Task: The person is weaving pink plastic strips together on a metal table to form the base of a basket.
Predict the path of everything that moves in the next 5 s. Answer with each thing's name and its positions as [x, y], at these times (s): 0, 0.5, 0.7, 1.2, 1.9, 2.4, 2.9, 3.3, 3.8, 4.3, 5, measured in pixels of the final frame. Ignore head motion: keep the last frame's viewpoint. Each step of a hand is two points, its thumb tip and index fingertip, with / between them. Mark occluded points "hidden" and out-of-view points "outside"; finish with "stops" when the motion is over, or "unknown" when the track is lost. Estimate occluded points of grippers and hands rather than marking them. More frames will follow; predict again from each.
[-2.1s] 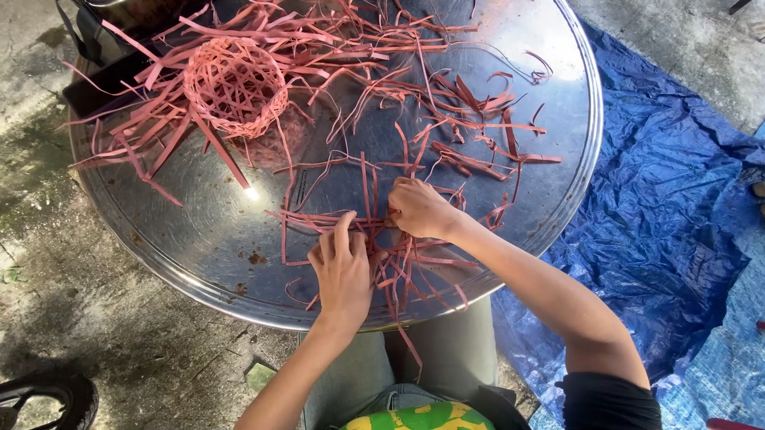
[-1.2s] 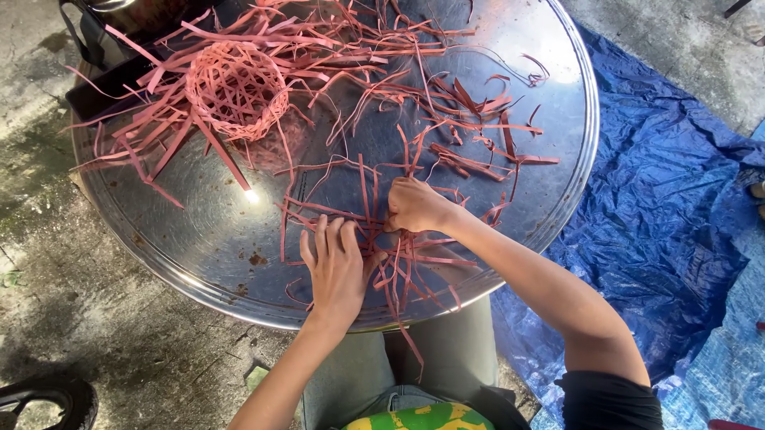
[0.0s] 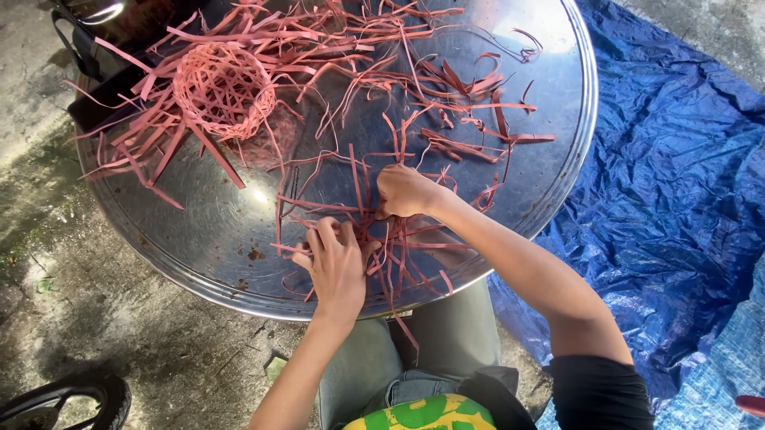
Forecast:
left hand: [356, 227]/[348, 242] [355, 230]/[347, 239] [344, 230]/[348, 241] [352, 234]/[351, 242] [376, 237]/[360, 226] [377, 235]/[368, 217] [375, 237]/[368, 214] [377, 235]/[370, 211] [372, 235]/[348, 210] [368, 238]/[349, 208] [352, 252]/[352, 209]
right hand: [377, 218]/[395, 205] [380, 215]/[391, 208] [378, 212]/[389, 203] [383, 214]/[378, 203] [384, 210]/[375, 204] [381, 209]/[387, 210] [397, 199]/[387, 206] [389, 207]/[372, 200] [388, 194]/[354, 196] [390, 188]/[361, 204] [390, 198]/[375, 197]

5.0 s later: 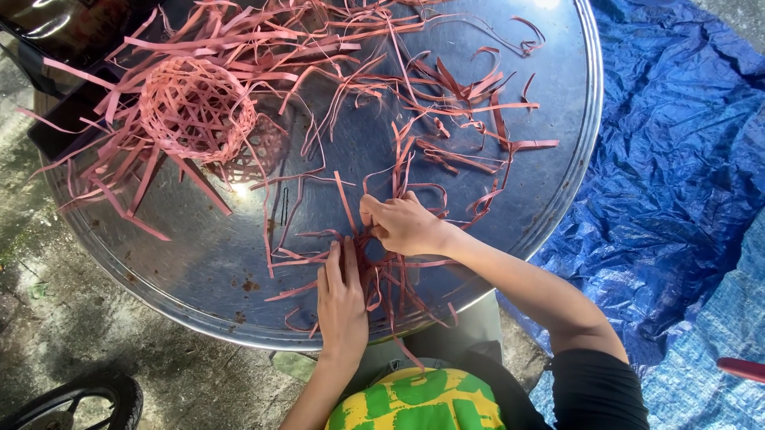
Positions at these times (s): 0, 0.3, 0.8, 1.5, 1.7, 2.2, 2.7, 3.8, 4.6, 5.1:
left hand: [350, 283]/[347, 243] [373, 268]/[351, 246] [372, 270]/[351, 247] [367, 245]/[351, 247] [366, 241]/[351, 246] [362, 239]/[351, 252] [368, 237]/[348, 249] [367, 239]/[347, 249] stops
right hand: [386, 226]/[371, 226] [375, 227]/[378, 219] [370, 227]/[372, 217] [381, 227]/[382, 227] stops

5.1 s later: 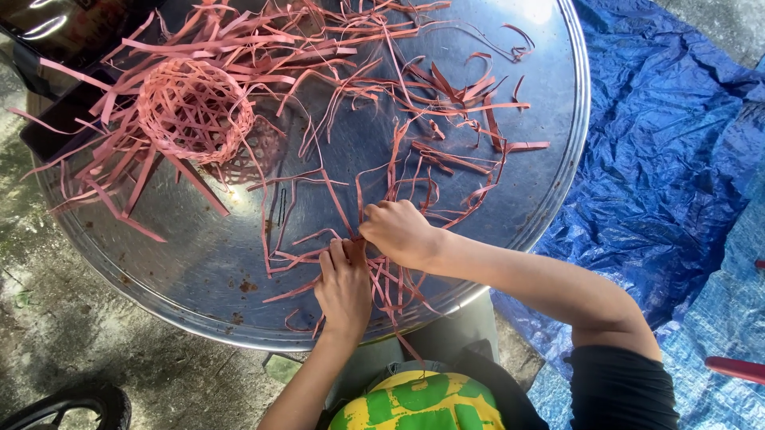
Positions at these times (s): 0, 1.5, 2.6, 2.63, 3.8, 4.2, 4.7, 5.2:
star-shaped woven base of pink strips: [372, 251] [373, 249] [379, 242] [379, 241] [379, 236] stops
long pink plastic strip: hidden hidden hidden hidden hidden [348, 43] [375, 45] [386, 11]
bunch of pink strip scraps: [453, 109] [453, 109] [476, 99] [485, 69] stops
left hand: [359, 240]/[344, 249] [358, 280]/[362, 247] [369, 279]/[365, 248] [372, 280]/[365, 247] [382, 282]/[366, 245] stops
right hand: [378, 232]/[377, 236] [378, 249]/[378, 235] [394, 213]/[382, 205] [407, 200]/[392, 192] [353, 82]/[348, 79] [355, 58]/[362, 57] [383, 47]/[388, 55] [397, 20]/[393, 29]

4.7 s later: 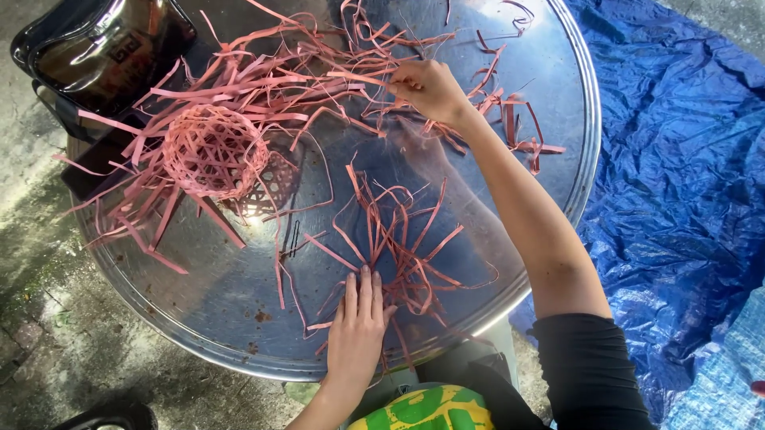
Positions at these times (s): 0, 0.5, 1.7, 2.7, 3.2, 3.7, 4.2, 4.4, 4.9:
long pink plastic strip: [380, 82] [388, 54] [439, 79] [443, 379] [476, 424] [562, 298] [655, 161] [479, 197] [403, 215]
left hand: [395, 311]/[376, 275] [395, 312]/[376, 276] [398, 316]/[391, 271] [412, 415]/[397, 404] unknown
right hand: [387, 84]/[393, 91] [399, 62]/[396, 70] [426, 52]/[420, 68] [495, 332]/[487, 326] [493, 386]/[496, 399] [507, 428]/[514, 419] [581, 233]/[583, 230] [460, 242]/[461, 237] [418, 258]/[424, 259]

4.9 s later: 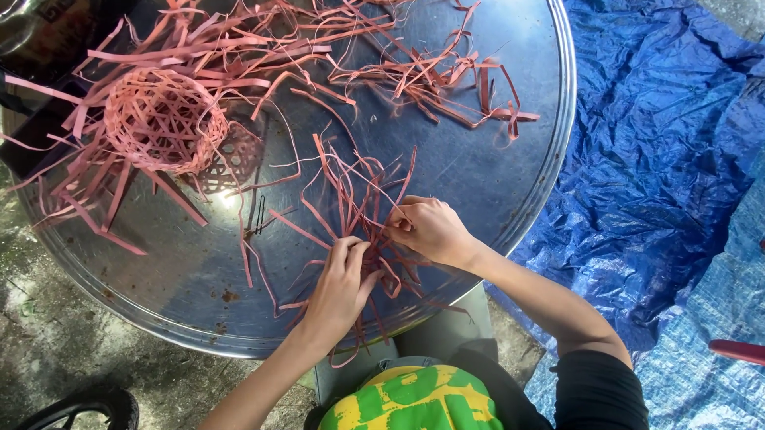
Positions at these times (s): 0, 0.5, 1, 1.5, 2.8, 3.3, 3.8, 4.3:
left hand: [379, 270]/[368, 247] [381, 271]/[364, 237] [380, 270]/[366, 234] [344, 212]/[330, 195] [352, 228]/[322, 187] [378, 275]/[352, 227] [377, 274]/[348, 219] [380, 275]/[347, 218]
right hand: [390, 231]/[396, 232] [389, 227]/[393, 225] [393, 225]/[398, 225] [389, 231]/[401, 228] [387, 233]/[397, 232] [384, 241]/[382, 235] [385, 238]/[376, 232] [384, 232]/[374, 230]

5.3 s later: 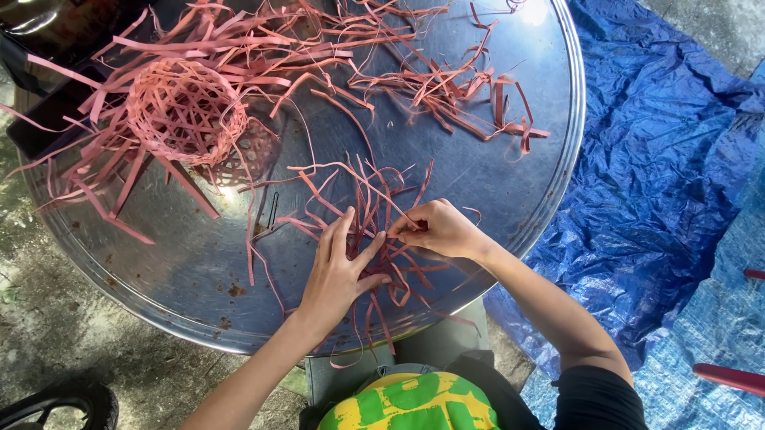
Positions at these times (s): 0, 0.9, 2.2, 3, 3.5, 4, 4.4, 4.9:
long pink plastic strip: [385, 198] [376, 219] [372, 223] [369, 234] [384, 278] [379, 276] [380, 270] [384, 271]
left hand: [391, 276]/[384, 234] [392, 275]/[362, 221] [392, 277]/[360, 234] [390, 276]/[361, 228] [388, 274]/[360, 229] [370, 283]/[351, 248] [370, 283]/[346, 254] [372, 281]/[347, 259]
right hand: [401, 241]/[393, 238] [390, 236]/[392, 233] [395, 244]/[388, 241] [391, 251]/[396, 245] [393, 252]/[387, 245] [385, 234]/[379, 226] [374, 235]/[364, 237] [382, 238]/[367, 246]

